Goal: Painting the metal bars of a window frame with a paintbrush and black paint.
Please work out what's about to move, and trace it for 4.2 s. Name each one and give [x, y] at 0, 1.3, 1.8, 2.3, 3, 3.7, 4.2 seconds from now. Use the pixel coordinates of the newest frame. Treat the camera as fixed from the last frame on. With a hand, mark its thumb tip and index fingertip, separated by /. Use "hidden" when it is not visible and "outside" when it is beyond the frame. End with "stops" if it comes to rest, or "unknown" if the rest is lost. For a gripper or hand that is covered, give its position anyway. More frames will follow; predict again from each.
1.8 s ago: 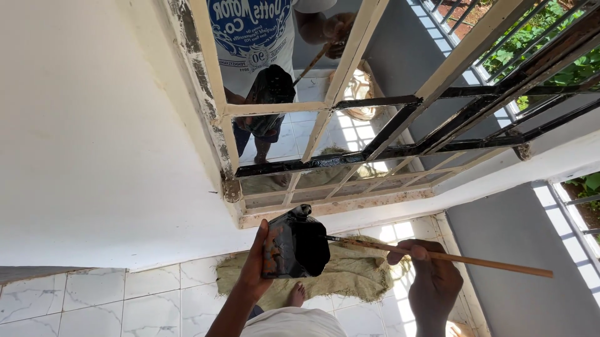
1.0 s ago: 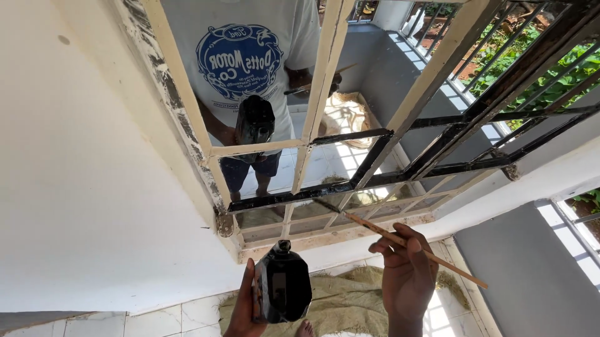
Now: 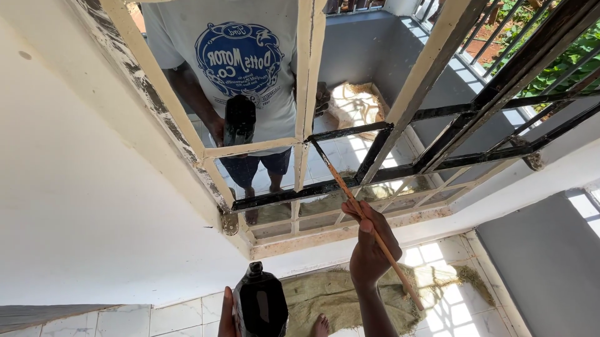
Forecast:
long wooden paintbrush: [367, 225] [352, 252] [331, 262] [286, 264] [284, 263] [288, 266] [308, 273]
cut plastic container of black paint: [261, 302] [256, 313] [244, 321] [227, 324] [217, 328] stops
left hand: [226, 289]/[258, 279] [222, 298]/[257, 288] [210, 304]/[244, 292] [195, 306]/[229, 296] [186, 307]/[225, 300] [181, 311]/[220, 302] [186, 311]/[225, 304]
right hand: [366, 221]/[364, 204] [345, 237]/[346, 220] [324, 233]/[326, 217] [270, 234]/[283, 219] [272, 239]/[278, 228] [279, 243]/[283, 230] [298, 251]/[298, 236]

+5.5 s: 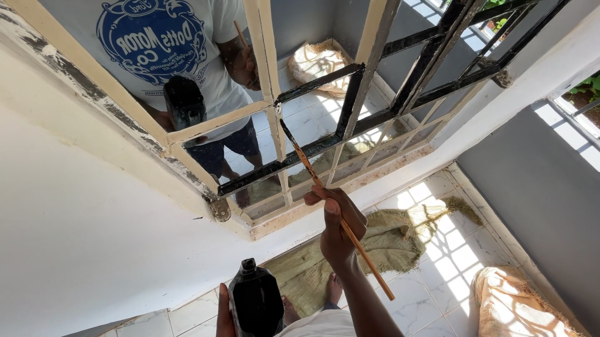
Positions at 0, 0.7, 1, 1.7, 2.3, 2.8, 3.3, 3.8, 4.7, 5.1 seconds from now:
long wooden paintbrush: [337, 211] [430, 263] [439, 272] [436, 241] [454, 230] [390, 194] [355, 168] [355, 168] [347, 170] [344, 177]
cut plastic container of black paint: [256, 300] [296, 262] [321, 263] [312, 254] [295, 244] [298, 247] [279, 274] [273, 271] [277, 276] [277, 275]
left hand: [219, 286]/[255, 274] [262, 245]/[291, 240] [284, 236]/[314, 234] [274, 241]/[298, 241] [256, 237]/[280, 233] [262, 238]/[287, 231] [243, 263]/[270, 254] [236, 262]/[263, 252] [240, 268]/[272, 255] [240, 266]/[271, 253]
right hand: [332, 203]/[321, 188] [425, 258]/[406, 256] [410, 263]/[396, 261] [416, 237]/[397, 236] [436, 224]/[418, 226] [409, 191]/[394, 186] [363, 167]/[352, 152] [361, 168]/[349, 154] [342, 171]/[338, 155] [337, 178]/[334, 163]

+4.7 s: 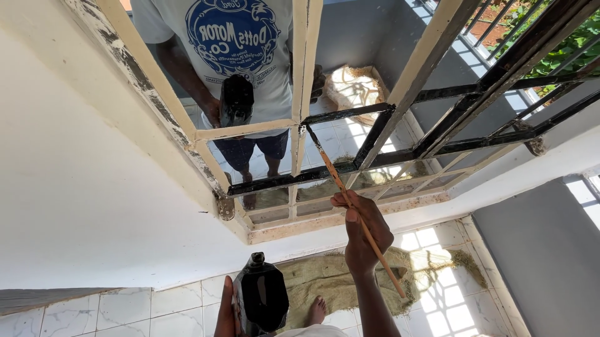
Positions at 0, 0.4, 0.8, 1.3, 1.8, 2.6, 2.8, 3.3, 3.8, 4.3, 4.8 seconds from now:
long wooden paintbrush: [355, 212] [350, 216] [348, 218] [350, 222] [349, 225] [352, 218] [356, 221] [358, 220] [354, 223] [341, 229] [343, 231]
cut plastic container of black paint: [261, 296] [260, 295] [262, 293] [266, 292] [268, 289] [269, 288] [267, 286] [266, 286] [261, 291] [254, 291] [253, 290]
left hand: [226, 278]/[261, 272] [226, 277]/[260, 270] [228, 274]/[262, 268] [234, 271]/[267, 268] [235, 270]/[267, 265] [237, 269]/[271, 264] [235, 268]/[269, 262] [232, 269]/[265, 263] [227, 273]/[259, 267] [222, 274]/[259, 269] [220, 272]/[254, 265]
right hand: [350, 211]/[350, 193] [344, 216]/[344, 200] [341, 217]/[341, 202] [342, 221]/[342, 206] [343, 222]/[342, 206] [347, 218]/[347, 200] [349, 220]/[349, 204] [349, 215]/[348, 199] [343, 216]/[345, 199] [332, 221]/[333, 203] [333, 221]/[335, 204]

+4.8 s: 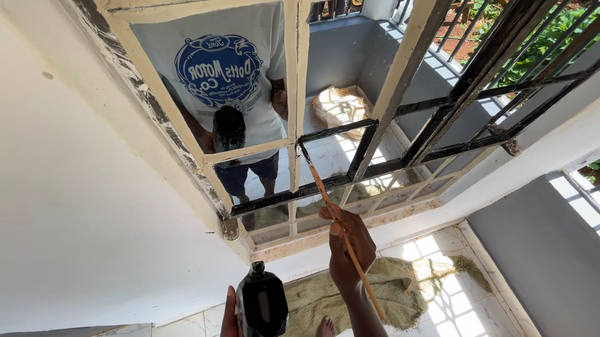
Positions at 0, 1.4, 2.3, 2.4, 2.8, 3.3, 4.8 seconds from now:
long wooden paintbrush: [341, 230] [353, 213] [350, 211] [351, 213] [341, 224] [341, 229] [351, 235]
right hand: [331, 222]/[331, 206] [353, 208]/[347, 194] [343, 212]/[342, 198] [343, 213]/[342, 199] [333, 221]/[332, 208] [333, 227]/[333, 213] [345, 235]/[341, 218]

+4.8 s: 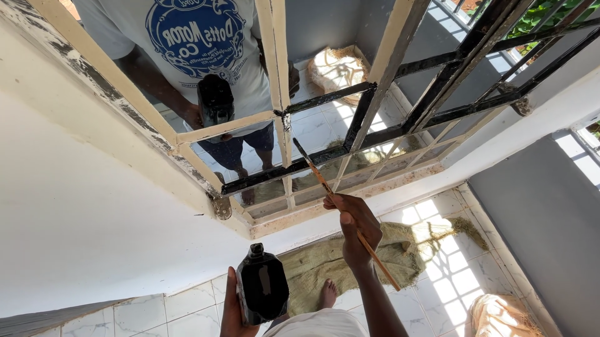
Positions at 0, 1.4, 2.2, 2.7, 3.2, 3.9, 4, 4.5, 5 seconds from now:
long wooden paintbrush: [346, 214] [326, 212] [350, 214] [334, 202] [333, 202] [334, 203] [335, 204] [337, 206] [337, 209]
right hand: [340, 214]/[336, 197] [322, 211]/[323, 198] [357, 222]/[345, 201] [335, 208]/[332, 187] [331, 205]/[328, 187] [333, 207]/[329, 189] stops

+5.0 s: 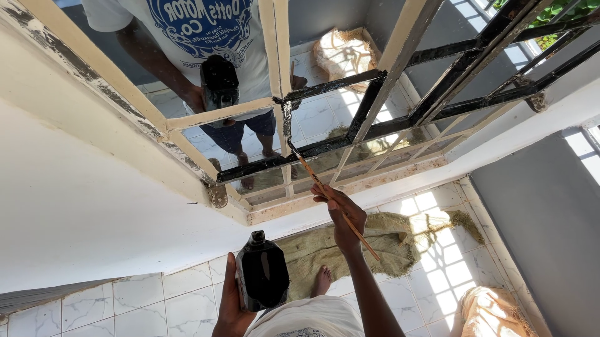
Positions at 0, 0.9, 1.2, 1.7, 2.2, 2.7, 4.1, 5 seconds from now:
long wooden paintbrush: [334, 201] [325, 208] [320, 207] [308, 207] [309, 209] [342, 216] [334, 214] [435, 301]
cut plastic container of black paint: [262, 273] [260, 276] [261, 276] [260, 275] [262, 274] [265, 276] [238, 289] [305, 301]
left hand: [229, 257]/[262, 249] [227, 260]/[258, 253] [228, 260]/[258, 252] [227, 259]/[259, 252] [229, 258]/[262, 252] [231, 260]/[266, 253] [204, 268]/[242, 260] [268, 275]/[297, 272]
right hand: [332, 202]/[327, 185] [322, 210]/[323, 194] [315, 210]/[317, 197] [303, 210]/[302, 200] [304, 214]/[301, 202] [339, 220]/[337, 204] [340, 215]/[330, 201] [394, 298]/[381, 294]

